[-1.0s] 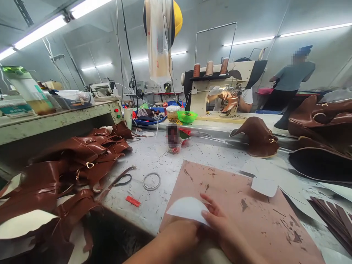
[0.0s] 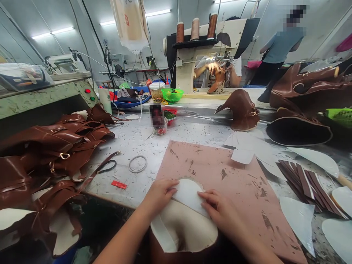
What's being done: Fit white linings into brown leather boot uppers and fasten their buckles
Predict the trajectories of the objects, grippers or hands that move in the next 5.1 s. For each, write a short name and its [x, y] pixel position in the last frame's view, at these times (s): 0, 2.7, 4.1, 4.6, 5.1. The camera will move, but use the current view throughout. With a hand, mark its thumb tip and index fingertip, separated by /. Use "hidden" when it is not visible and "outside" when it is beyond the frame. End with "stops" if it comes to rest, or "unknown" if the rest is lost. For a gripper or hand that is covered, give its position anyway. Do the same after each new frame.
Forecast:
brown leather boot upper with buckle: [184, 227] [195, 185] [201, 203] [202, 219] [195, 211]
left hand: [175, 188]/[180, 182] [221, 204]/[215, 187] [196, 224]/[199, 194] [203, 240]/[212, 226] [210, 237]/[217, 217]
right hand: [203, 203]/[194, 194] [222, 177]/[216, 167] [232, 198]/[218, 188] [222, 234]/[217, 237] [216, 237]/[206, 237]

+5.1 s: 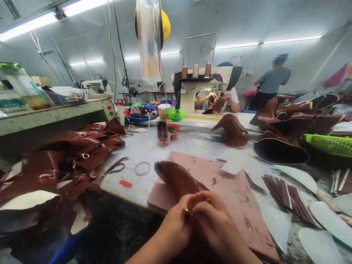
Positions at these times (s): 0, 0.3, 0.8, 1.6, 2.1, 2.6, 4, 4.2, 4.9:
left hand: [195, 216]/[202, 203] [197, 224]/[204, 220] [203, 221]/[206, 221] [200, 219]/[198, 205] [201, 218]/[196, 210] [201, 213]/[196, 207] [200, 215]/[196, 209] [202, 212]/[197, 208] [203, 215]/[198, 208]
right hand: [198, 213]/[191, 213] [191, 246]/[190, 244] [215, 200]/[207, 194] [210, 226]/[192, 203] [205, 209]/[199, 209] [208, 223]/[194, 199] [213, 215]/[209, 218] [211, 213]/[208, 215] [204, 222]/[201, 221]

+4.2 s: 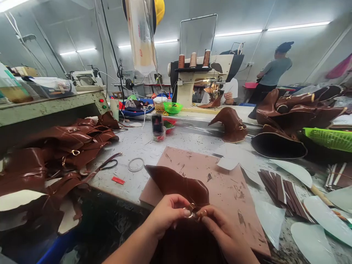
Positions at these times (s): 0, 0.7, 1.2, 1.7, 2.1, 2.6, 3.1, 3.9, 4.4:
left hand: [193, 213]/[189, 208] [194, 216]/[190, 207] [194, 222]/[191, 209] [193, 216]/[190, 215] [193, 220]/[190, 217] [194, 214]/[191, 220] [189, 206]/[188, 215] [193, 208]/[192, 218] [195, 213]/[195, 221]
right hand: [203, 215]/[199, 216] [195, 223]/[192, 222] [196, 218]/[193, 212] [196, 221]/[196, 228] [199, 222]/[193, 225] [197, 218]/[193, 225] [203, 224]/[194, 221] [198, 220]/[200, 237] [205, 226]/[198, 224]

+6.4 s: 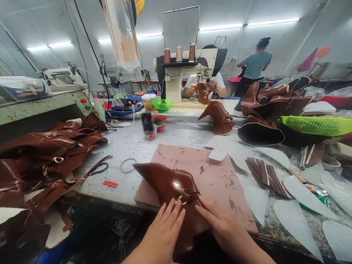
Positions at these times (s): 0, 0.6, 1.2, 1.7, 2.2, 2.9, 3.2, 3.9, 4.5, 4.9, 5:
brown leather boot upper with buckle: [177, 197] [177, 193] [177, 181] [172, 169] [175, 161] stops
white curved lining sheet: [239, 158] [239, 158] [239, 158] [239, 158] [239, 158] [241, 155] [240, 153] [238, 144] [203, 124] stops
left hand: outside/[186, 210] [141, 201]/[158, 183] [176, 119]/[174, 125] [183, 210]/[189, 197] [218, 171]/[212, 171] [227, 155]/[224, 152] [229, 157]/[226, 150] [233, 157]/[230, 150] [226, 156]/[225, 150] [229, 155]/[229, 150] [229, 155]/[228, 150]
right hand: [212, 220]/[193, 207] [242, 230]/[222, 179] [207, 179]/[212, 163] [194, 154]/[201, 143] [230, 154]/[229, 150] [227, 150]/[228, 148] [228, 150]/[230, 149] [230, 144]/[233, 143] [209, 134]/[204, 130] [243, 160]/[235, 156] [248, 150]/[241, 152]

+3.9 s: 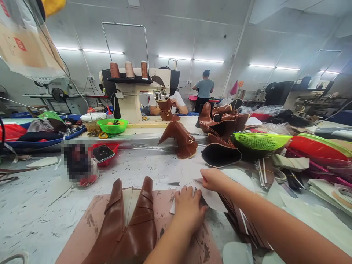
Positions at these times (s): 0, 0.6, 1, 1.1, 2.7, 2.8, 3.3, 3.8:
white curved lining sheet: [174, 205] [174, 205] [174, 205] [174, 205] hidden [186, 196] [182, 197] [192, 166]
white curved lining sheet: [208, 191] [155, 175] stops
left hand: [206, 205]/[201, 191] [197, 203]/[195, 191] [201, 201]/[199, 190] [201, 201]/[199, 190] [191, 188]/[187, 184] [181, 189]/[182, 185] [178, 184]/[177, 178] [200, 197]/[198, 188]
right hand: [199, 180]/[202, 178] [172, 175]/[166, 167] [218, 206]/[208, 200] [220, 190]/[213, 192] [172, 176]/[171, 170] [181, 175]/[183, 171] [198, 204]/[185, 180] [190, 170]/[190, 167]

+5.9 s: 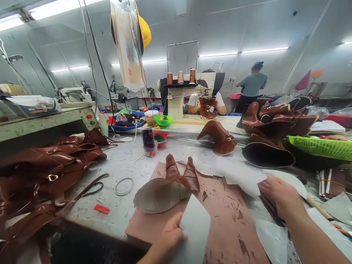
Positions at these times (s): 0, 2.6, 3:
brown leather boot upper with buckle: [169, 187] [199, 186] [199, 187]
left hand: [187, 237]/[190, 228] outside/[201, 226] outside/[195, 228]
right hand: [264, 170]/[263, 165] [199, 221]/[194, 201] [201, 225]/[195, 199]

